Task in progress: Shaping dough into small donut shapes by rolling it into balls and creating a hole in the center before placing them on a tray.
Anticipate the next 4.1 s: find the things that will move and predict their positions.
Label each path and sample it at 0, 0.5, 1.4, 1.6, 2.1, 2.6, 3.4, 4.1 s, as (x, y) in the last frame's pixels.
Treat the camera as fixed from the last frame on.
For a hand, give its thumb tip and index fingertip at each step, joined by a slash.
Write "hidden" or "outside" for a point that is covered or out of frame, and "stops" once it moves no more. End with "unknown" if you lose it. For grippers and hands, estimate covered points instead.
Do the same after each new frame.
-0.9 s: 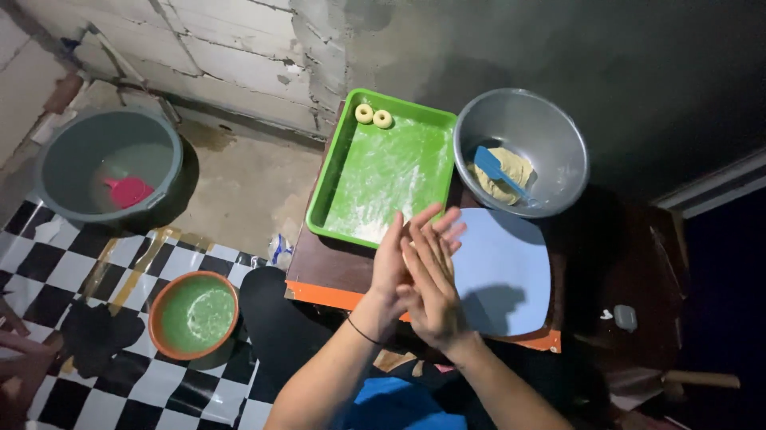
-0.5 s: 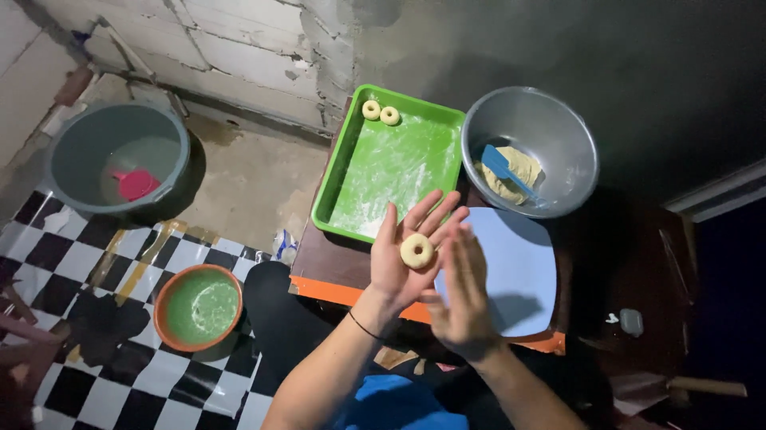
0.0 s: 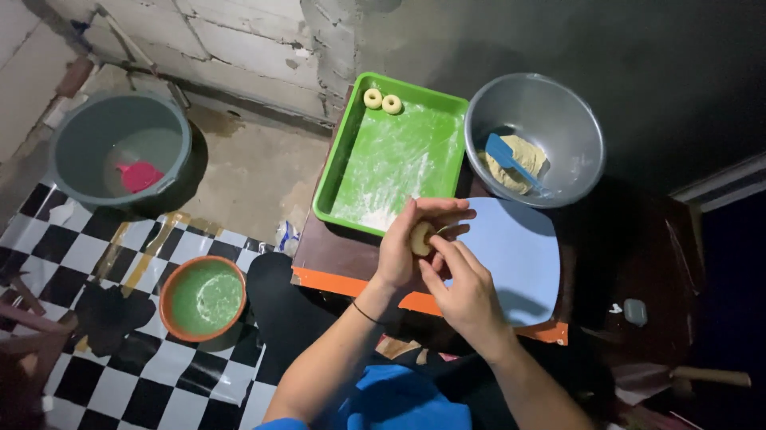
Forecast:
small dough ring: (421, 238) (411, 234) (411, 231) (408, 233) (427, 233) (409, 221) (408, 152) (410, 120)
left hand: (408, 200)/(453, 203) (386, 200)/(419, 211) (401, 196)/(423, 217) (398, 197)/(421, 217) (419, 210)/(432, 210) (406, 217)/(405, 206) (394, 250)/(396, 235) (394, 233)/(392, 225)
right hand: (418, 262)/(424, 244) (422, 265)/(407, 239) (413, 260)/(407, 234) (412, 265)/(404, 236) (423, 239)/(420, 228) (409, 233)/(414, 213) (410, 148)/(412, 138) (423, 138)/(412, 123)

